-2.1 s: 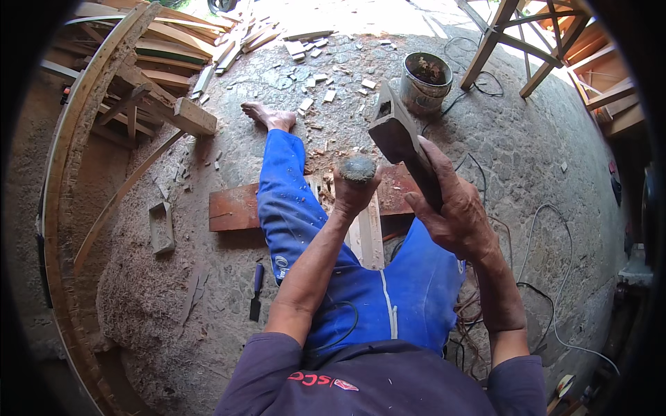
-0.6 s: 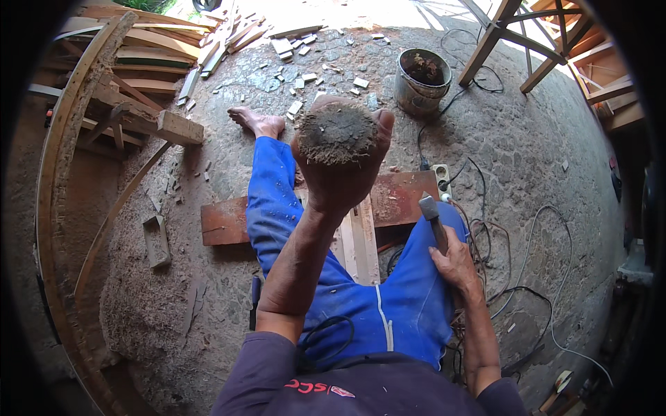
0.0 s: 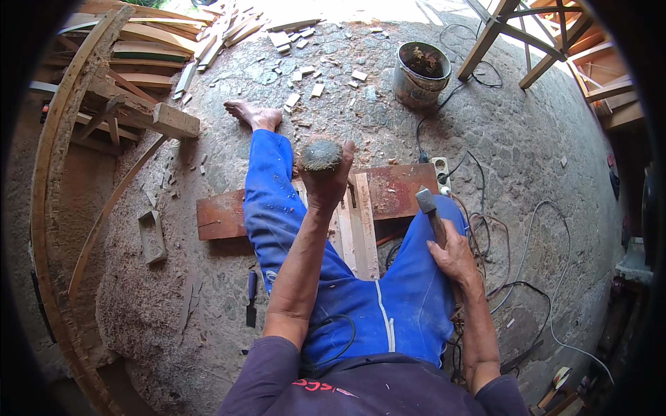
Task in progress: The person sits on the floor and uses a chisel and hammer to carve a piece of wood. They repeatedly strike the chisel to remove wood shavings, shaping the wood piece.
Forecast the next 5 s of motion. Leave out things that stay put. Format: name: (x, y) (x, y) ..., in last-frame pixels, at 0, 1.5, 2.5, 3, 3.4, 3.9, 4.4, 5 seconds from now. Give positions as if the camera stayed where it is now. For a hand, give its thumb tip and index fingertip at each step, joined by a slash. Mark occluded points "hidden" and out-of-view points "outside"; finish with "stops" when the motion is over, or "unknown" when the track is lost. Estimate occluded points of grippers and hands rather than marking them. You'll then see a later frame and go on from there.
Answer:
chisel with mushroomed wooden handle: (322, 158) (342, 151) (345, 141) (339, 117) (337, 112) (335, 114) (332, 114) (346, 134)
hatchet with wooden handle: (432, 213) (354, 134) (359, 98) (341, 60) (353, 75) (378, 113) (410, 153) (442, 202)
left hand: (348, 144)/(338, 149) (367, 125)/(362, 123) (367, 135)/(360, 130) (354, 113)/(352, 111) (353, 115)/(353, 116) (349, 113)/(342, 116) (348, 113)/(348, 119) (355, 123)/(356, 129)
right hand: (430, 243)/(438, 220) (394, 152)/(378, 132) (394, 132)/(380, 101) (381, 89)/(369, 73) (385, 105)/(378, 89) (399, 144)/(393, 119) (419, 180)/(414, 149) (444, 221)/(449, 197)

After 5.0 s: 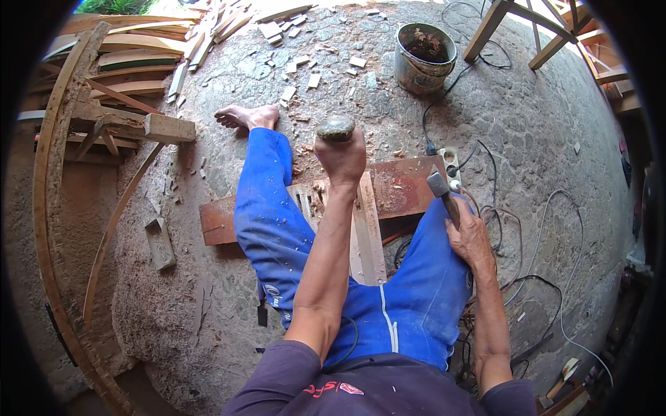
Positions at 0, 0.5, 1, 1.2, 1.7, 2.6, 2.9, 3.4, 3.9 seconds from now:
chisel with mushroomed wooden handle: (336, 131) (317, 109) (321, 114) (327, 122) (319, 95) (282, 59) (215, 120) (259, 164) (307, 159)
hatchet with wooden handle: (446, 198) (441, 188) (442, 191) (446, 190) (444, 173) (446, 191) (392, 239) (418, 120) (441, 203)
left hand: (345, 118)/(347, 125) (335, 115)/(336, 123) (330, 110)/(330, 118) (342, 119)/(345, 121) (338, 108)/(338, 114) (315, 52)/(305, 57) (240, 91)/(234, 96) (287, 138)/(276, 144) (346, 152)/(321, 138)
right hand: (449, 218)/(453, 192) (444, 215)/(449, 188) (444, 210)/(450, 181) (447, 215)/(455, 187) (442, 213)/(450, 184) (443, 218)/(447, 193) (410, 259)/(408, 242) (401, 141)/(409, 126) (426, 232)/(427, 208)

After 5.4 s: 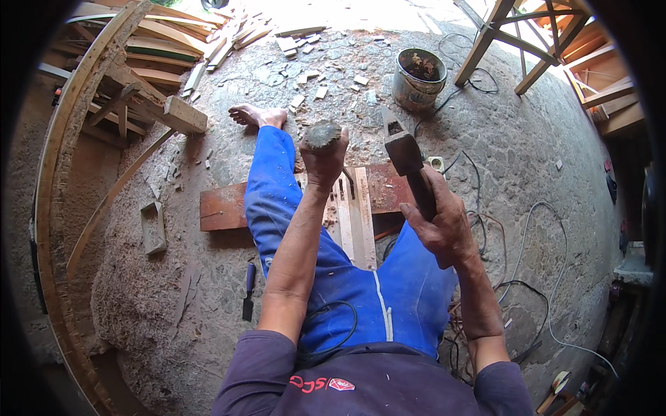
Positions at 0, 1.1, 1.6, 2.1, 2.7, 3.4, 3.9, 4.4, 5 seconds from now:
chisel with mushroomed wooden handle: (324, 138) (348, 153) (340, 131) (340, 108) (342, 115) (353, 155) (333, 158) (287, 89) (340, 135)
hatchet with wooden handle: (412, 173) (390, 122) (371, 154) (362, 94) (345, 95) (368, 111) (409, 195) (376, 222) (402, 198)
left hand: (360, 135)/(352, 141) (369, 151)/(366, 148) (364, 140)/(359, 130) (357, 106)/(356, 109) (358, 113)/(354, 110) (356, 117)/(349, 115) (348, 127)/(342, 131) (311, 75)/(302, 70) (370, 141)/(355, 128)
right hand: (408, 204)/(421, 163) (400, 161)/(412, 112) (395, 186)/(385, 150) (385, 126)/(373, 97) (387, 105)/(371, 97) (388, 133)/(376, 111) (399, 213)/(403, 201) (394, 242)/(381, 224) (393, 210)/(396, 207)

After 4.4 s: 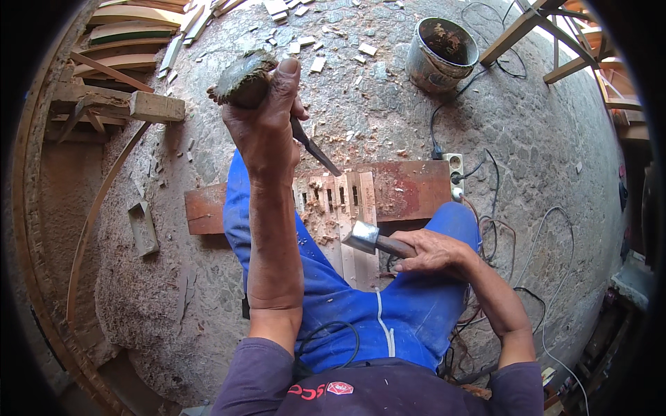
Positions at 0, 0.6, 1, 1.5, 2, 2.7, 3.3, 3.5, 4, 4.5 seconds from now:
chisel with mushroomed wooden handle: (260, 96) (341, 157) (358, 142) (347, 159) (236, 199) (248, 194) (339, 191) (357, 186) (350, 171) (353, 178)
hatchet with wooden handle: (381, 242) (414, 215) (413, 214) (412, 212) (391, 175) (410, 215) (409, 210) (413, 204) (427, 205) (429, 205)
left hand: (295, 71)/(282, 62) (383, 169)/(362, 142) (395, 145)/(381, 150) (386, 152)/(377, 151) (264, 162)/(265, 172) (286, 165)/(273, 158) (377, 182)/(366, 182) (392, 180)/(382, 185) (386, 171)/(369, 171) (393, 174)/(382, 182)
right hand: (401, 271)/(387, 242) (402, 231)/(405, 222) (400, 226)/(405, 222) (400, 222)/(406, 219) (409, 189)/(407, 175) (420, 235)/(424, 221) (410, 229)/(416, 216) (414, 228)/(417, 212) (421, 222)/(426, 212) (422, 221)/(427, 212)

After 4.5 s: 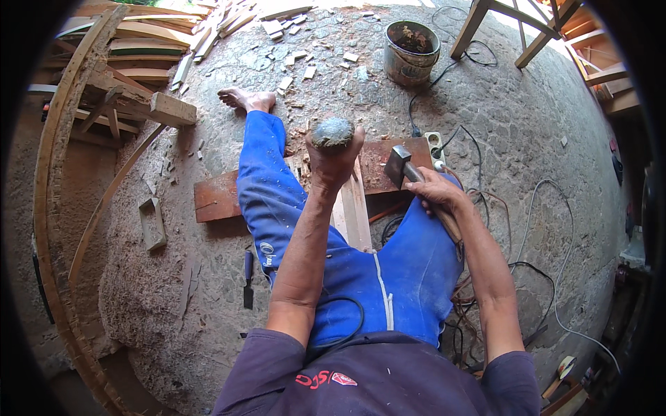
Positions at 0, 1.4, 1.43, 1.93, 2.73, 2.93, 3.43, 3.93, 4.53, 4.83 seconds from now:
chisel with mushroomed wooden handle: (333, 134) (346, 151) (344, 141) (348, 158) (346, 116) (344, 116) (347, 121) (335, 113) (341, 130) (334, 100)
hatchet with wooden handle: (410, 172) (372, 149) (374, 140) (380, 151) (432, 173) (429, 175) (428, 175) (415, 148) (363, 112) (359, 44)
left hand: (365, 129)/(358, 136) (375, 141)/(369, 133) (378, 137)/(372, 129) (375, 148)/(368, 135) (376, 114)/(361, 121) (375, 112)/(362, 122) (374, 114)/(365, 125) (364, 111)/(356, 116) (365, 108)/(358, 105) (359, 99)/(358, 106)
right hand: (405, 185)/(410, 180) (395, 183)/(387, 135) (397, 175)/(393, 125) (407, 185)/(395, 144) (418, 210)/(428, 171) (416, 212)/(426, 176) (414, 210)/(424, 176) (407, 185)/(417, 142) (402, 139)/(386, 96) (388, 94)/(378, 42)

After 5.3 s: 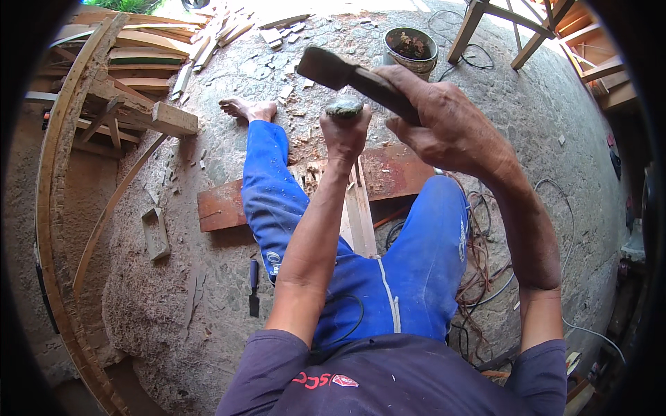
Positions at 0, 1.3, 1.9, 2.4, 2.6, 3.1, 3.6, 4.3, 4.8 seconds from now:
chisel with mushroomed wooden handle: (344, 110) (349, 128) (352, 127) (344, 123) (348, 121) (339, 107) (346, 119) (346, 142) (346, 124)
hatchet with wooden handle: (360, 80) (432, 149) (429, 156) (406, 134) (387, 88) (359, 70) (358, 92) (364, 123) (363, 109)
left hand: (366, 109)/(364, 111) (379, 124)/(366, 130) (377, 122)/(367, 131) (372, 120)/(365, 125) (375, 124)/(367, 124) (362, 108)/(360, 111) (374, 117)/(366, 112) (376, 125)/(365, 111) (370, 121)/(364, 112)
right hand: (397, 115)/(377, 69) (423, 189)/(432, 146) (421, 194)/(428, 156) (411, 170)/(410, 120) (407, 136)/(398, 77) (395, 109)/(379, 58) (401, 121)/(380, 81) (405, 144)/(383, 117) (397, 119)/(377, 88)

